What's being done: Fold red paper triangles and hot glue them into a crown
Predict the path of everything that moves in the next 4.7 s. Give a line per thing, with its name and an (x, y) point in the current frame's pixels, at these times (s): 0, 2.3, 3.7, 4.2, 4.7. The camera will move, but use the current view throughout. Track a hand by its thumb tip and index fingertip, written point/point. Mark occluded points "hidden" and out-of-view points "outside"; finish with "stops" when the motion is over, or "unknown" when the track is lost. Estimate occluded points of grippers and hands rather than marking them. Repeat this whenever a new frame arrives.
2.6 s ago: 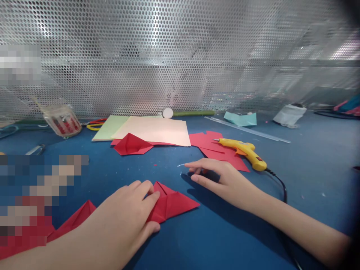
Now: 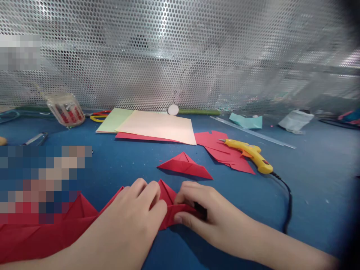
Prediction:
chain of red paper triangles: (79, 225) (114, 217) (120, 209) stops
left hand: (142, 224)/(156, 219) (170, 223)/(177, 232) unknown
right hand: (176, 214)/(180, 216) (189, 213)/(179, 212) (196, 214)/(191, 210) (199, 212)/(185, 214) (198, 217)/(183, 223)

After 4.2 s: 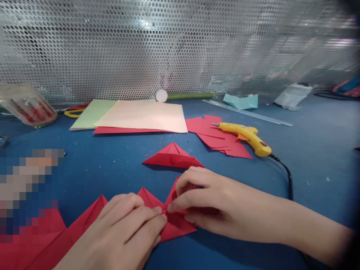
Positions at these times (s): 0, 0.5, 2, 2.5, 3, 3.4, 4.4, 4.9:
chain of red paper triangles: (87, 229) (85, 230) (85, 231) (69, 237) (51, 245) (51, 246) (49, 249) (67, 247)
folded red paper triangle: (173, 156) (173, 156) (180, 160) (186, 177) (174, 174) (184, 174) (184, 188) (188, 200)
left hand: (151, 224)/(167, 220) (146, 216)/(162, 218) (136, 244)/(171, 227) unknown
right hand: (188, 214)/(172, 219) (187, 221)/(170, 230) (200, 165)/(208, 169) (212, 185)/(185, 169) (185, 194)/(175, 189) (169, 234)/(162, 225) (187, 169)/(184, 151) (184, 183)/(175, 169)

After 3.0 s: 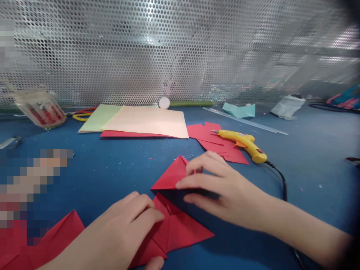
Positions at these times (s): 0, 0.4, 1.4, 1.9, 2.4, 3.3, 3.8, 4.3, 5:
chain of red paper triangles: (65, 236) (67, 236) (63, 239) (79, 239) (94, 239) stops
folded red paper triangle: (177, 175) (186, 176) (186, 189) (190, 200) (192, 192) (193, 200) stops
yellow hot glue gun: (244, 141) (244, 141) (244, 141) (244, 141) (244, 141) (244, 141) (242, 132) (241, 128) (193, 159)
left hand: (146, 245)/(163, 226) (148, 240)/(167, 226) (137, 244)/(157, 222) unknown
right hand: (187, 193)/(178, 189) (172, 230)/(166, 223) (189, 171)/(186, 155) (186, 184)/(177, 172) (200, 168)/(193, 156) (188, 190)/(176, 187) unknown

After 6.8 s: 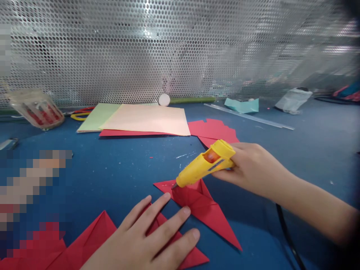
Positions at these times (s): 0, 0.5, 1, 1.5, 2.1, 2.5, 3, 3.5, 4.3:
yellow hot glue gun: (209, 162) (200, 162) (204, 160) (209, 156) (208, 157) (208, 159) (211, 163) (211, 165) (212, 155)
right hand: (213, 162)/(216, 165) (205, 166)/(204, 166) (211, 165)/(214, 168) (215, 163)/(220, 166) (215, 162)/(220, 166) (214, 163)/(213, 164) (213, 164)/(219, 167) (212, 162)/(214, 165) (220, 156)/(226, 163)

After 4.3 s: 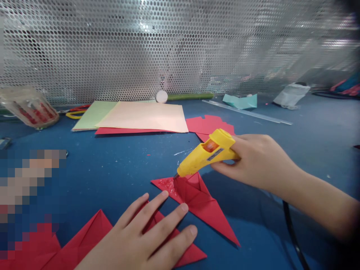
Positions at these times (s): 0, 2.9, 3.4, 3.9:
chain of red paper triangles: (91, 240) (93, 237) (92, 238) (94, 232)
folded red paper triangle: (196, 196) (189, 218) stops
yellow hot glue gun: (209, 151) (236, 133) stops
right hand: (217, 152)/(224, 158) (196, 222)/(172, 237) (199, 225)/(171, 244) (200, 224)/(178, 248)

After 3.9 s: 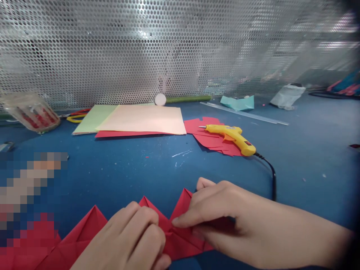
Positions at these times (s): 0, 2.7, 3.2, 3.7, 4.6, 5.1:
chain of red paper triangles: (94, 234) (116, 217) (134, 226) (154, 225) hidden hidden
folded red paper triangle: (187, 218) (186, 153) (187, 153) (183, 152) hidden hidden
yellow hot glue gun: (232, 136) (232, 136) (232, 136) (232, 136) (231, 132) (204, 149)
right hand: (197, 224)/(175, 248) (197, 176)/(179, 178) (191, 179)/(173, 177) (186, 183)/(171, 180) (231, 140)/(234, 139) (210, 164)/(213, 159)

